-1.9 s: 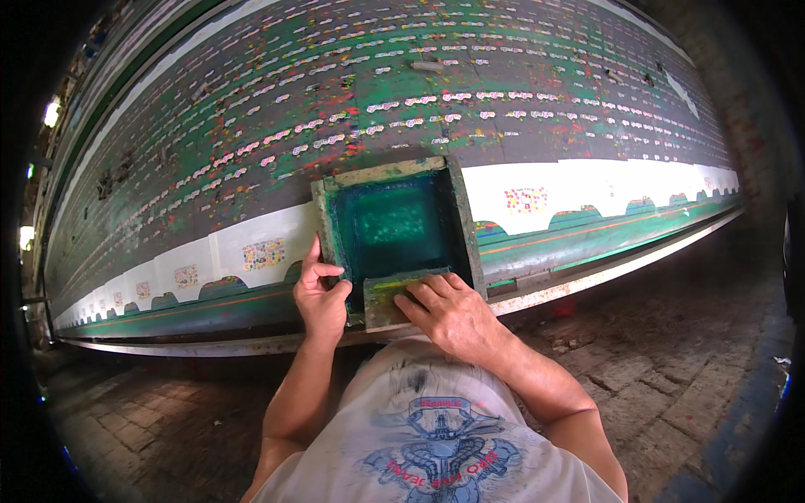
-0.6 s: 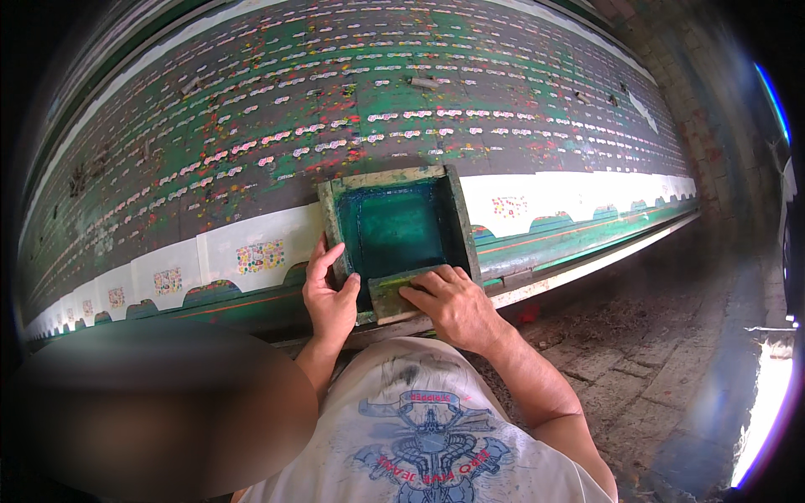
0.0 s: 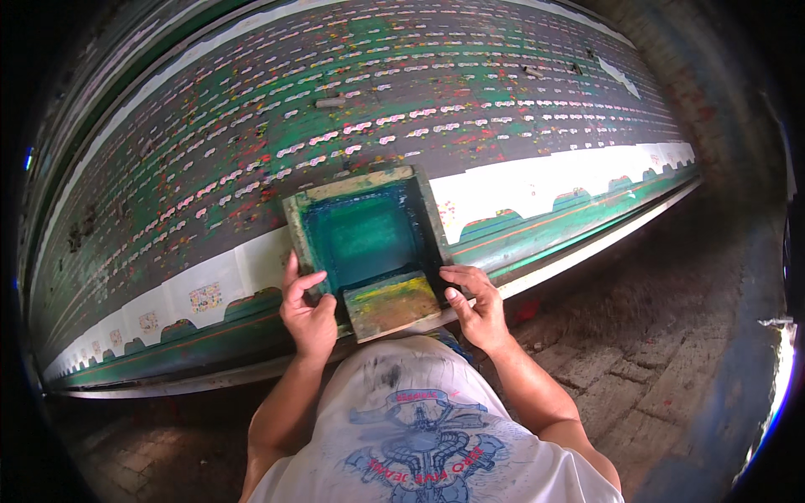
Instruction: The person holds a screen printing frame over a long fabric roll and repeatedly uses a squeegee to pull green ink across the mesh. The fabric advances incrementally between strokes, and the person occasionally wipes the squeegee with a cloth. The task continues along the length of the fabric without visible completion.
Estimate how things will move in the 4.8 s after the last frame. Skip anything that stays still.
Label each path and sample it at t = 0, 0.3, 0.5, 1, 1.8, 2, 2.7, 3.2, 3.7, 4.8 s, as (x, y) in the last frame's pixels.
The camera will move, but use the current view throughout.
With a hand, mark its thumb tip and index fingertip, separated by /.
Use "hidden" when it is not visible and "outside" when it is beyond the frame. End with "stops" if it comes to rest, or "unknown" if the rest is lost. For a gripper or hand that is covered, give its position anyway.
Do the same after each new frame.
wooden screen printing frame with green mesh: (369, 246) (425, 232) (431, 230) (430, 232) (437, 230) (434, 232) (448, 223) (530, 200) (519, 205) (528, 203)
paint-stained wooden squeegee: (391, 306) (449, 285) (452, 285) (455, 281) (441, 210) (449, 242) (470, 279) (549, 247) (567, 240) (536, 185)
left hand: (328, 295)/(323, 276) (382, 280)/(378, 260) (385, 280)/(381, 258) (389, 279)/(384, 260) (395, 274)/(398, 260) (396, 275)/(398, 261) (396, 271)/(400, 255) (487, 241)/(489, 226) (490, 242)/(489, 227) (491, 232)/(490, 211)
right hand: (446, 291)/(444, 274) (499, 272)/(495, 257) (506, 271)/(502, 256) (475, 298)/(459, 280) (464, 210)/(435, 201) (471, 247)/(444, 234) (514, 270)/(512, 248) (586, 238)/(580, 225) (589, 246)/(586, 233) (551, 189)/(531, 177)

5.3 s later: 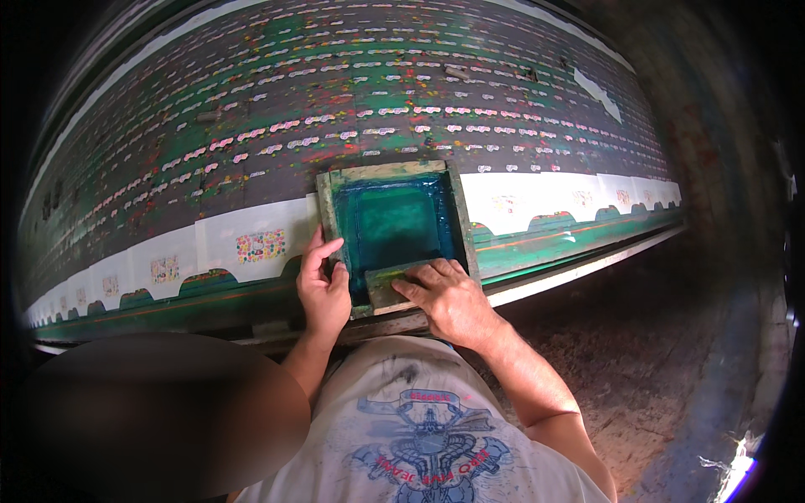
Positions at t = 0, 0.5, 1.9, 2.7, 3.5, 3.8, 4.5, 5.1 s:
wooden screen printing frame with green mesh: (396, 235) (417, 228) (495, 220) (503, 222) (511, 213) (558, 206) (583, 208) (570, 210)
paint-stained wooden squeegee: (406, 287) (431, 289) (524, 261) (517, 214) (521, 265) (567, 254) (589, 247) (591, 244)
left hand: (343, 267)/(339, 240) (356, 273)/(360, 254) (455, 258)/(459, 248) (457, 246)/(463, 234) (460, 252)/(467, 231) (516, 241)/(526, 225) (544, 240)/(552, 224) (544, 237)/(552, 227)
right hand: (421, 307)/(399, 280) (481, 284)/(481, 264) (539, 271)/(527, 256) (538, 222)/(516, 207) (556, 265)/(556, 247) (596, 248)/(595, 235) (615, 249)/(618, 237) (600, 253)/(593, 241)

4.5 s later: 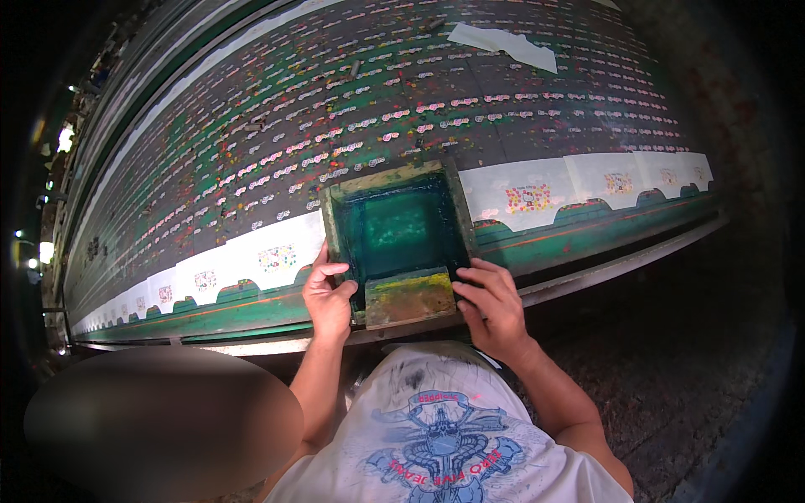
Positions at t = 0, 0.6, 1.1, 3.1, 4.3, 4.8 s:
wooden screen printing frame with green mesh: (399, 240) (408, 239) (411, 236) (533, 215) (530, 207) (533, 207)
paint-stained wooden squeegee: (409, 298) (410, 294) (398, 195) (539, 269) (523, 167) (544, 244)
left hand: (354, 286)/(345, 269) (361, 280)/(357, 270) (367, 277)/(364, 270) (473, 262)/(473, 245) (486, 250)/(488, 240) (490, 251)/(493, 244)
right hand: (462, 302)/(457, 285) (434, 307)/(412, 290) (428, 199)/(403, 188) (593, 271)/(594, 251) (551, 175)/(527, 161) (569, 257)/(543, 238)

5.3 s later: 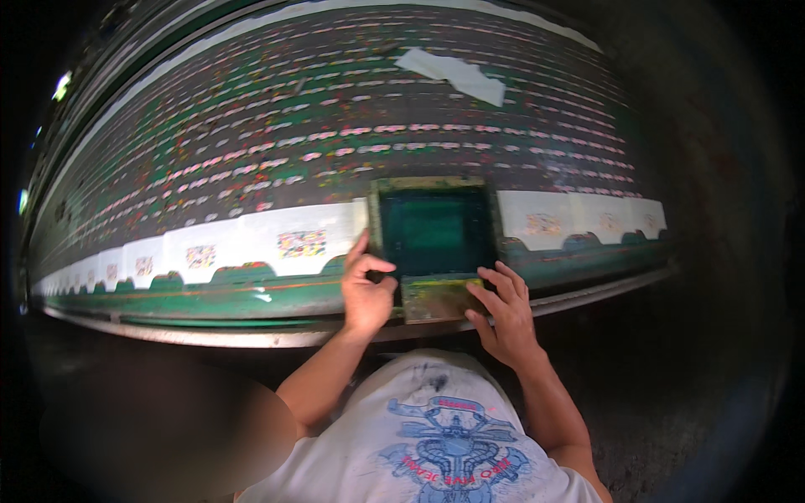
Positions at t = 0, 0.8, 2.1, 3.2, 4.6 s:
wooden screen printing frame with green mesh: (434, 246) (539, 233) (539, 235) (537, 236) (591, 232)
paint-stained wooden squeegee: (440, 298) (543, 281) (550, 210) (554, 283) (628, 266)
left hand: (387, 279)/(389, 271) (485, 265)/(489, 255) (498, 266)/(503, 260) (496, 269)/(502, 261) (570, 261)/(576, 251)
right hand: (472, 312)/(472, 286) (581, 289)/(586, 269) (563, 216)/(551, 204) (563, 302)/(558, 279) (635, 284)/(640, 268)

